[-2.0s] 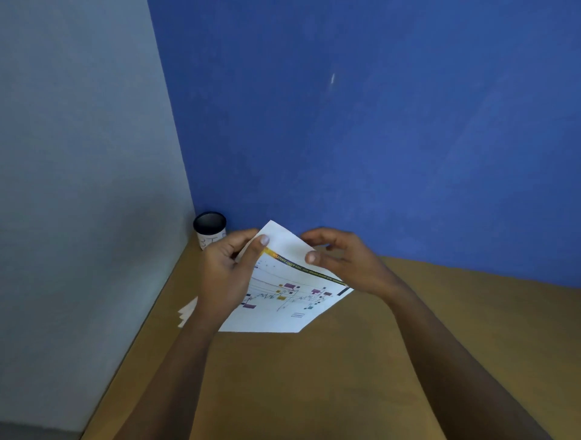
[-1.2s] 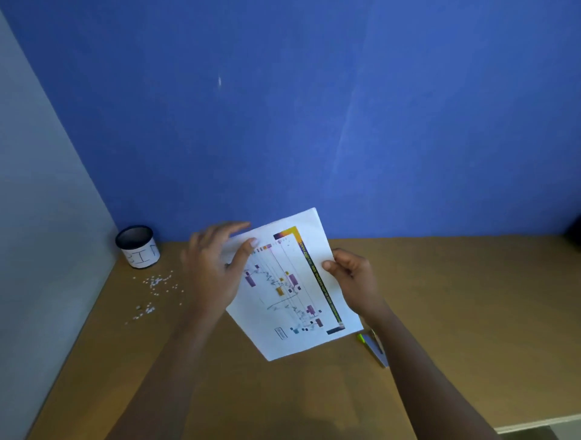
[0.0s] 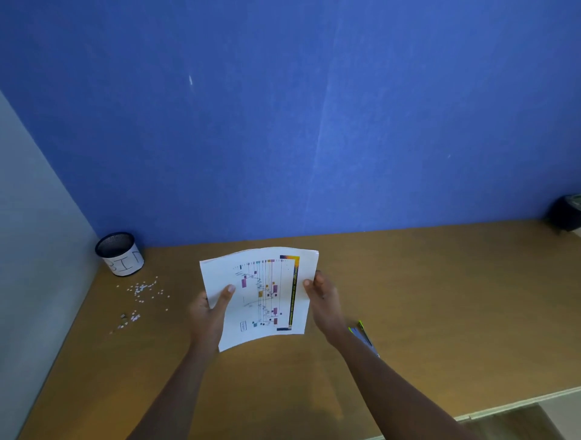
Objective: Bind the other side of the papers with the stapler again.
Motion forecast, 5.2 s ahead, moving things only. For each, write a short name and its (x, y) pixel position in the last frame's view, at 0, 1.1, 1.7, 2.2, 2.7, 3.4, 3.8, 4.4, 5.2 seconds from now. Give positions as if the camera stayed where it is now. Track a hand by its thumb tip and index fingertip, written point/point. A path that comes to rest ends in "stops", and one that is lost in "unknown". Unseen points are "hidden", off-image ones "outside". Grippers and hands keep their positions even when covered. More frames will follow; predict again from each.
stack of printed papers: (261, 294) (257, 289) (254, 279) (249, 276) (251, 275) (264, 276) (264, 282) (260, 280) (259, 277)
green and silver stapler: (364, 338) hidden (356, 333) (350, 299) (341, 242) (354, 250) (357, 246) (348, 242) (346, 245)
left hand: (232, 288)/(229, 289) (230, 290)/(223, 285) (220, 273)/(215, 267) (218, 266)/(214, 262) (219, 261)/(215, 258) (230, 258)/(225, 253) (231, 260)/(226, 255) (227, 258)/(220, 253) (226, 254)/(219, 243)
right hand: (307, 280)/(299, 276) (326, 291)/(330, 280) (351, 338)/(362, 329) (347, 288)/(348, 290) (339, 238)/(331, 236) (331, 248)/(333, 234) (332, 242)/(335, 236) (329, 238)/(331, 231) (322, 249)/(330, 230)

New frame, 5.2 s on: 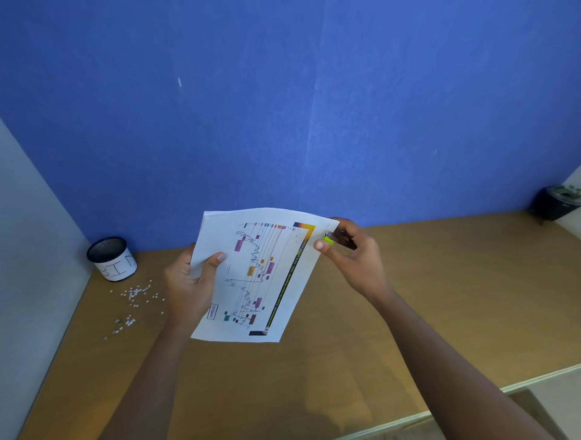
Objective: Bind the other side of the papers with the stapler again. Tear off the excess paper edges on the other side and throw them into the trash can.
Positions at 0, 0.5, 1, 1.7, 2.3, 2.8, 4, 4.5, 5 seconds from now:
stack of printed papers: (255, 274) (249, 277) (256, 292) (257, 289) (255, 281) (253, 278) (259, 244) (276, 274) (271, 278)
green and silver stapler: (339, 239) (340, 246) (341, 297) (347, 320) (351, 331) stops
left hand: (221, 252)/(214, 242) (216, 258)/(208, 249) (225, 275)/(216, 270) (227, 273)/(220, 270) (224, 265)/(218, 264) (220, 262)/(212, 258) (221, 244)/(181, 244) (267, 226)/(278, 244) (265, 229)/(272, 246)
right hand: (316, 244)/(323, 226) (327, 246)/(332, 236) (335, 309)/(341, 296) (344, 327)/(355, 317) (327, 226)/(308, 239) (312, 225)/(313, 228) (301, 226)/(300, 227) (284, 230)/(287, 239) (287, 230)/(280, 229)

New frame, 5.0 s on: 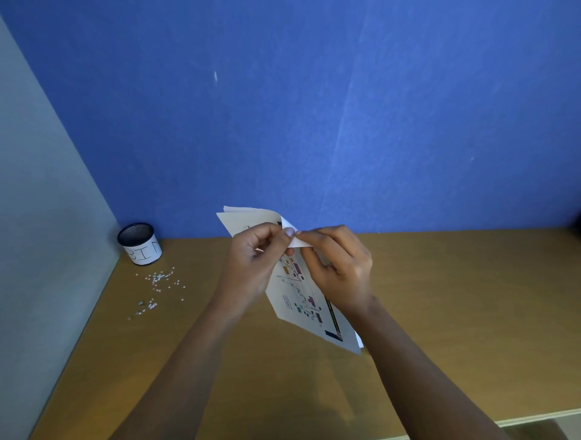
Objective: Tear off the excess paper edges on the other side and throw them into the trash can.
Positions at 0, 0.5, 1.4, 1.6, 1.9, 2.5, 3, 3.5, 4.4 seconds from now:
stack of printed papers: (293, 278) (288, 277) (283, 248) (280, 250) (275, 264) (292, 271) (336, 274) (353, 275) (377, 278)
left hand: (291, 228)/(297, 246) (283, 222)/(287, 242) (245, 243)/(220, 236) (246, 265)/(239, 273) (238, 279)/(242, 275) (266, 274)/(263, 273) (314, 277)/(310, 274) (335, 277)/(332, 281) (368, 289)/(358, 272)
right hand: (313, 231)/(306, 230) (304, 232)/(297, 227) (324, 272)/(314, 269) (319, 270)/(309, 270) (311, 277)/(304, 276) (332, 280)/(331, 273) (377, 276)/(376, 271) (393, 276)/(391, 271) (418, 278)/(422, 272)

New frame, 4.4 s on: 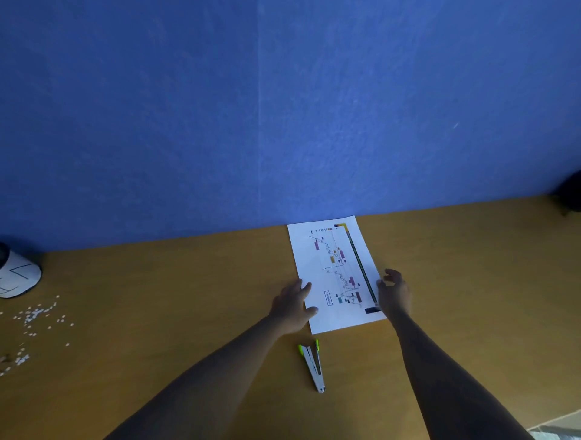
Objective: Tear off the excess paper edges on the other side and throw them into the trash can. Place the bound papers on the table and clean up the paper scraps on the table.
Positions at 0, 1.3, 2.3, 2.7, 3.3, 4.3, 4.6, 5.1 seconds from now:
stack of printed papers: (335, 273) (347, 253) stops
bunch of small paper scraps: (34, 314) (34, 314) (34, 314) (34, 314) (34, 314) (12, 325) hidden hidden
left hand: (316, 306)/(307, 280) (243, 327)/(240, 292) (39, 411)/(10, 380) outside outside stops
right hand: (380, 282)/(385, 272) (262, 300)/(264, 277) (102, 390)/(98, 352) (77, 392)/(73, 360) (12, 380)/(47, 333) outside outside (23, 355)/(14, 344)

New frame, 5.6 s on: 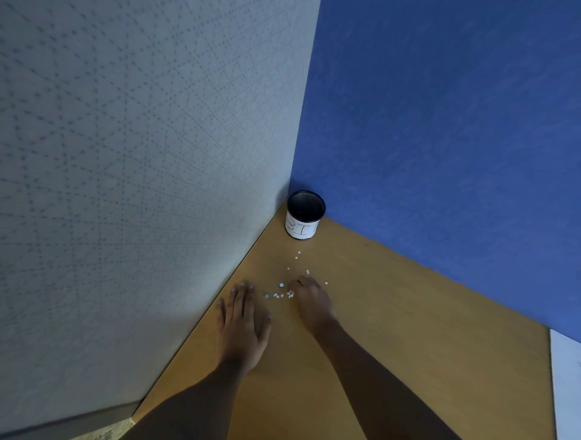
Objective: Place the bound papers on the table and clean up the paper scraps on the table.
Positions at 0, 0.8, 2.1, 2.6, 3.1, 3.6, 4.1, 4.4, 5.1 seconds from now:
right hand: (305, 302)/(295, 295) (296, 262)/(294, 259) (324, 255)/(318, 249) (300, 298)/(325, 274) (288, 271)/(302, 248) (291, 295)/(289, 268) (294, 304)/(297, 275) (294, 306)/(304, 274) (280, 292)/(282, 270)

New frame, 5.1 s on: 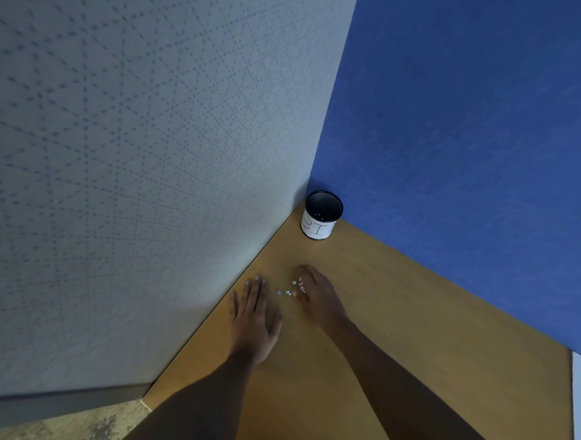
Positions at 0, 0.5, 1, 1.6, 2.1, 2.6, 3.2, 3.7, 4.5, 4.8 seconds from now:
bunch of small paper scraps: (300, 288) (302, 283) (297, 290) (293, 291) (308, 276) (331, 210) hidden hidden hidden hidden
right hand: (295, 290)/(298, 268) (302, 285)/(299, 279) (302, 294)/(297, 287) (300, 291)/(295, 279) (306, 276)/(305, 274) (336, 209)/(331, 206) (334, 205)/(329, 202) (316, 256)/(307, 244) (287, 297)/(297, 272) (295, 300)/(287, 285)

